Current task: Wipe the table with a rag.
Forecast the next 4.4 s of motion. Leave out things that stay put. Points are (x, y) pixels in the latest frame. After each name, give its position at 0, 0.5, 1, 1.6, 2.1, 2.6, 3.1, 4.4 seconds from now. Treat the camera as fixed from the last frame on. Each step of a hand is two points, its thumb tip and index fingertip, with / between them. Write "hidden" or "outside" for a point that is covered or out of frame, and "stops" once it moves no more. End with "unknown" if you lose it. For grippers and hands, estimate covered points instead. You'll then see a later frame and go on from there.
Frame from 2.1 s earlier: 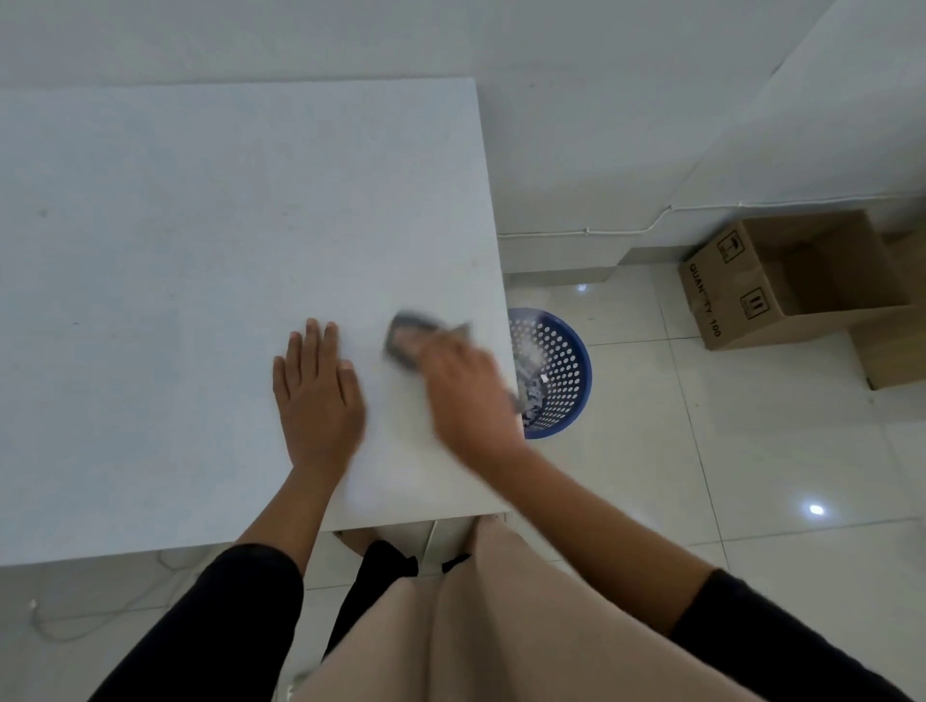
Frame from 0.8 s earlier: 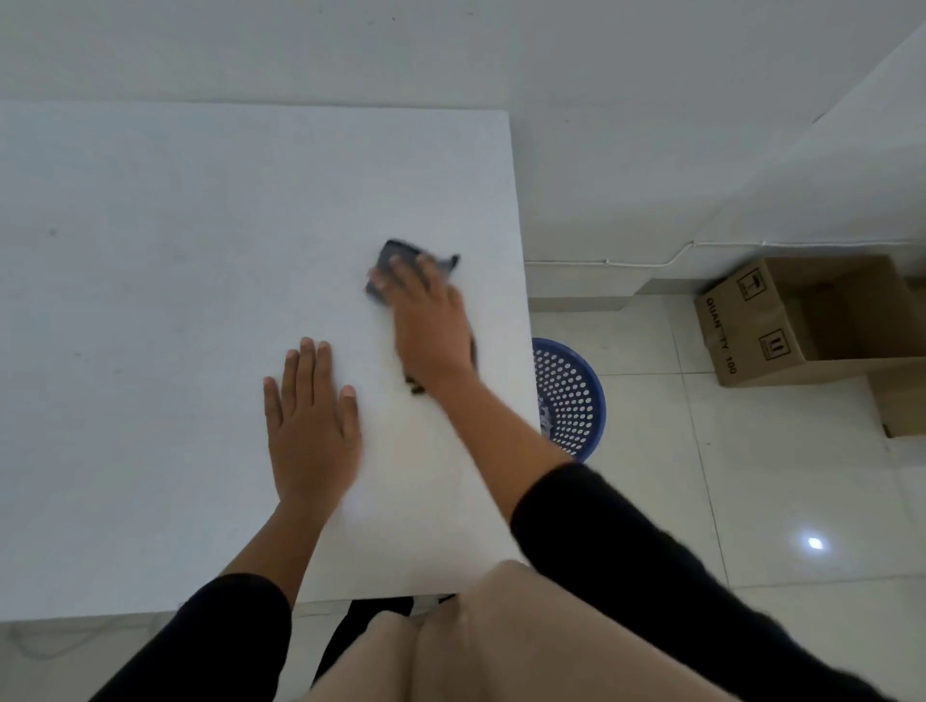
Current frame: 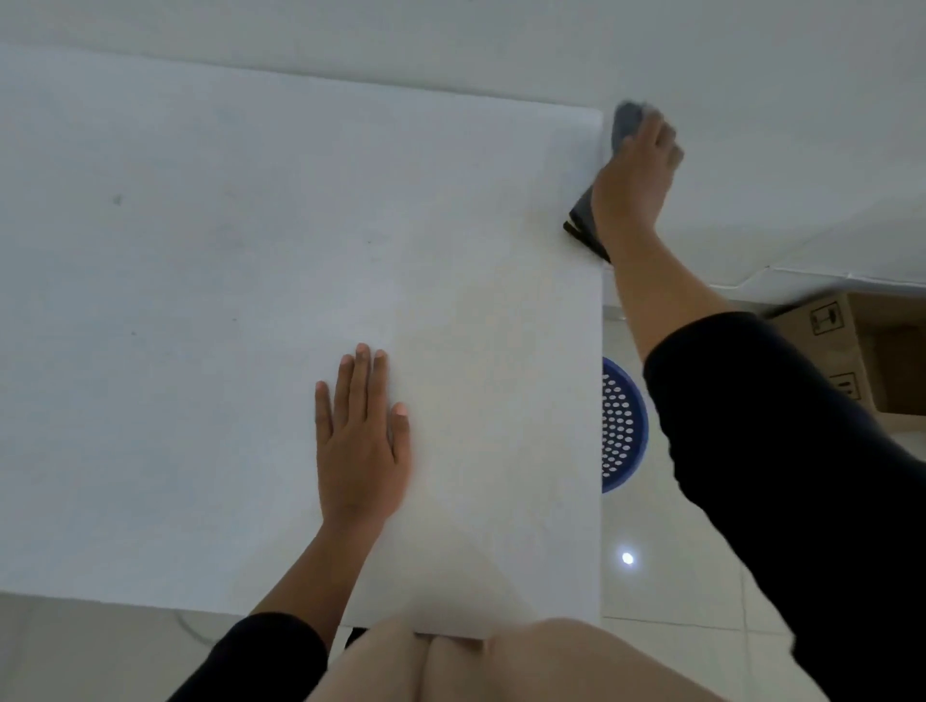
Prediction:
gray rag with black trim: (608, 181) (434, 456) (443, 525) (614, 430) (303, 547) (580, 429) (404, 478) (354, 264)
left hand: (391, 406)/(372, 357) (366, 414)/(353, 363) (325, 500)/(312, 442) (306, 497)/(301, 444) (245, 532)/(238, 464) (258, 524)/(235, 466) (274, 478)/(251, 420) (357, 255)/(354, 216)
right hand: (637, 154)/(655, 117) (419, 487)/(386, 486) (462, 557)/(414, 516) (641, 428)/(625, 375) (261, 561)/(239, 503) (613, 415)/(605, 375) (406, 443)/(413, 410) (515, 333)/(534, 291)

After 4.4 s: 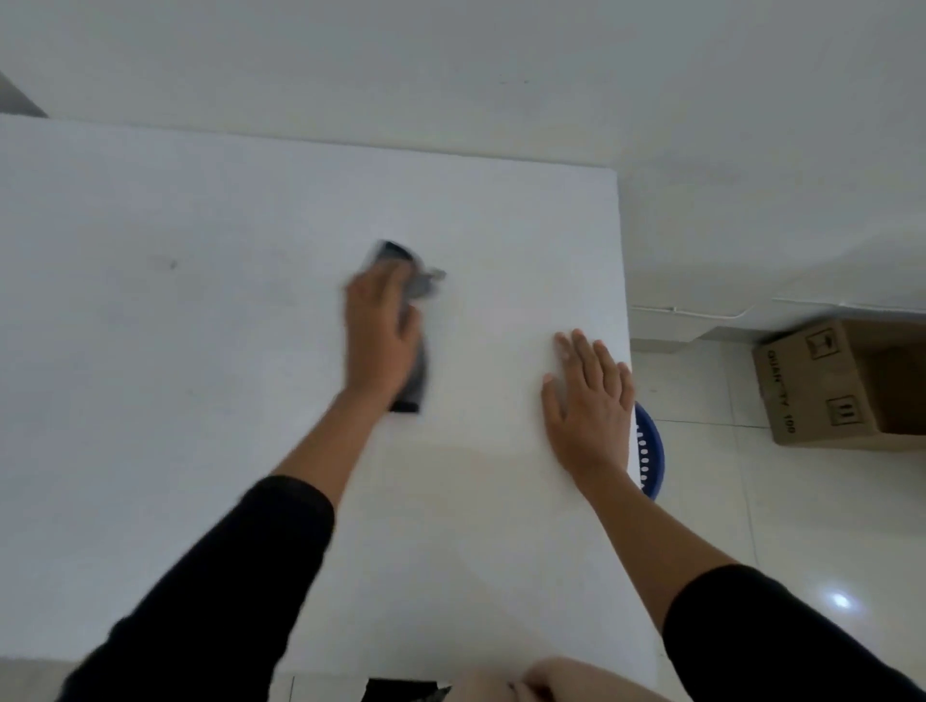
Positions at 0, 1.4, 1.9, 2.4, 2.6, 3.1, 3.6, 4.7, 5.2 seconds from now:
gray rag with black trim: (402, 318) (226, 427) (25, 530) outside outside outside outside outside outside
left hand: (407, 311)/(401, 274) (225, 423)/(204, 394) (25, 528)/outside outside outside outside outside outside outside
right hand: (556, 379)/(569, 338) (495, 370)/(517, 333) (264, 436)/(272, 384) (255, 438)/(275, 386) (174, 433)/(210, 378) (99, 415)/(113, 360) (105, 416)/(125, 364) outside outside

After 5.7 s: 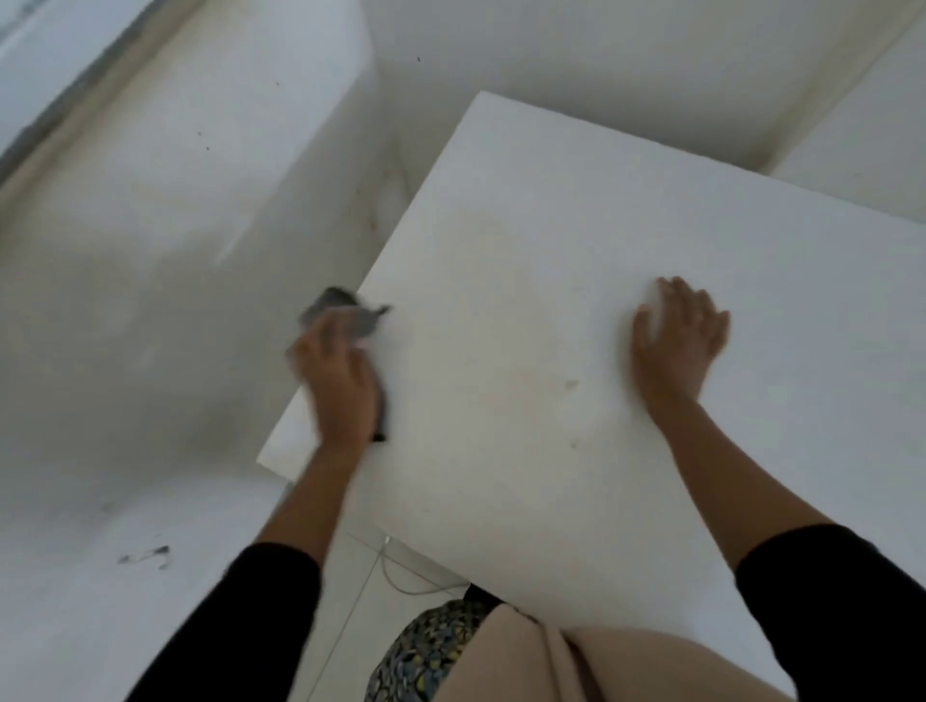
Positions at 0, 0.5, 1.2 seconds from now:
gray rag with black trim: (347, 350) (415, 243) (445, 185)
left hand: (351, 351)/(347, 321) (421, 230)/(414, 219) (439, 153)/(420, 161)
right hand: (648, 311)/(669, 287) (598, 302)/(615, 271) (599, 302)/(619, 260)

